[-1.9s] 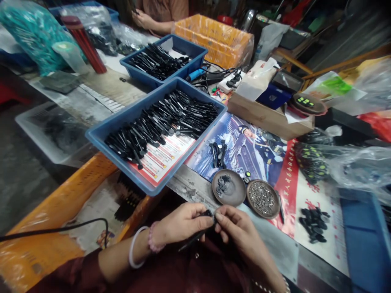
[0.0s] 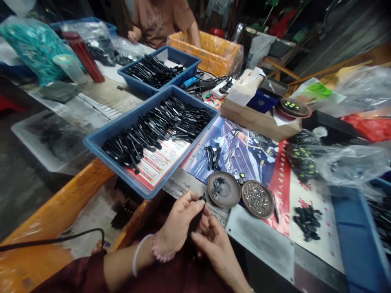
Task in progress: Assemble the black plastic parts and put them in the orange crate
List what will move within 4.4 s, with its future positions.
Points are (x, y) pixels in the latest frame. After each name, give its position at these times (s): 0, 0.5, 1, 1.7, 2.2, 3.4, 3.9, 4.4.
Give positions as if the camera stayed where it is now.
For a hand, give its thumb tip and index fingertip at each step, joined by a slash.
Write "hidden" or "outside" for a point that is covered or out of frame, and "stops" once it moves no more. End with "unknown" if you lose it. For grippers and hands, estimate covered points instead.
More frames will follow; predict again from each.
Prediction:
black plastic clip assembly with green dot: (198, 215) (218, 227) (218, 216) (211, 219) (204, 218) hidden hidden (217, 219)
left hand: (205, 201)/(200, 201) (225, 228)/(218, 235) (225, 219)/(215, 224) (218, 220)/(210, 226) (211, 219)/(205, 225) unknown
right hand: (193, 233)/(196, 220) (226, 225)/(218, 224) (282, 223)/(271, 225) (287, 221)/(279, 225) (261, 199)/(257, 201) unknown

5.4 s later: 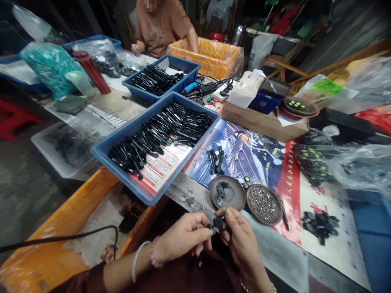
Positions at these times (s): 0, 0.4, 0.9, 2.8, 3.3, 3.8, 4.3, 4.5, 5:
black plastic clip assembly with green dot: (218, 223) (216, 227) (218, 227) hidden hidden (216, 224) (214, 219) (213, 218) (212, 207)

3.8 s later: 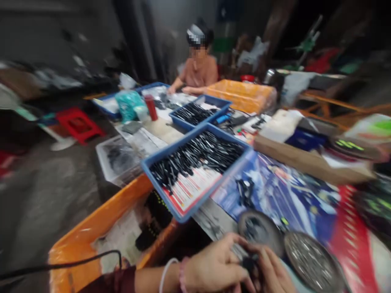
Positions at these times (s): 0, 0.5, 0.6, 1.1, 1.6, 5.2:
black plastic clip assembly with green dot: (249, 263) (246, 256) (246, 255) (244, 241) (242, 248) hidden
left hand: (257, 280)/(254, 255) (246, 266)/(247, 244) (247, 263)/(246, 242) (247, 247)/(245, 241) (247, 255)/(242, 249) unknown

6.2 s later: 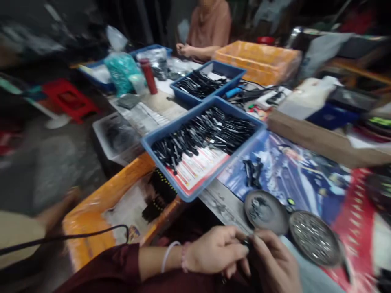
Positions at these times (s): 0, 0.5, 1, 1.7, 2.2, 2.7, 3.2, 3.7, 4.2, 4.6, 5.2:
black plastic clip assembly with green dot: (246, 243) (254, 237) (250, 232) (244, 234) (244, 235) (249, 234) (252, 230) (246, 219) (242, 250) (250, 245) (250, 214)
left hand: (253, 252)/(254, 246) (242, 240)/(255, 237) (240, 234)/(251, 233) (236, 237)/(245, 236) (233, 237)/(244, 235) (238, 239)/(250, 238) (241, 231)/(255, 231) (232, 217)/(247, 221) (243, 264)/(243, 251) (252, 259)/(247, 246) (256, 225)/(248, 218)
right hand: (257, 238)/(254, 248) (263, 228)/(262, 242) (261, 223)/(261, 237) (256, 223)/(257, 239) (253, 227)/(253, 238) (259, 233)/(255, 239) (259, 226)/(256, 234) (256, 214)/(252, 222) (293, 252)/(281, 249) (317, 211)/(310, 208) (299, 196)/(295, 194)

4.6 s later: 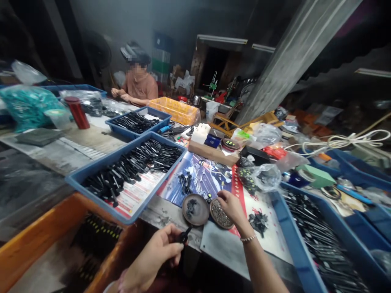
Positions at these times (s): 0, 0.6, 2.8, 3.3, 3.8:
black plastic clip assembly with green dot: (183, 237) (183, 215) hidden hidden (196, 206)
left hand: (184, 245)/(182, 240) (186, 220)/(182, 220) unknown
right hand: (218, 197)/(216, 198) (212, 193)/(210, 192) unknown

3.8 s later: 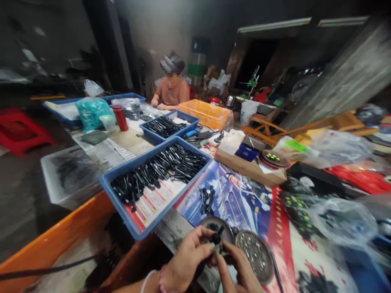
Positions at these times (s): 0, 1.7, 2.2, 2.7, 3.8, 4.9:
black plastic clip assembly with green dot: (216, 238) (216, 255) (216, 252) (215, 249) (215, 251) (217, 261)
left hand: (217, 246)/(214, 239) (214, 263)/(217, 260) unknown
right hand: (221, 256)/(221, 246) (222, 259)/(219, 265) unknown

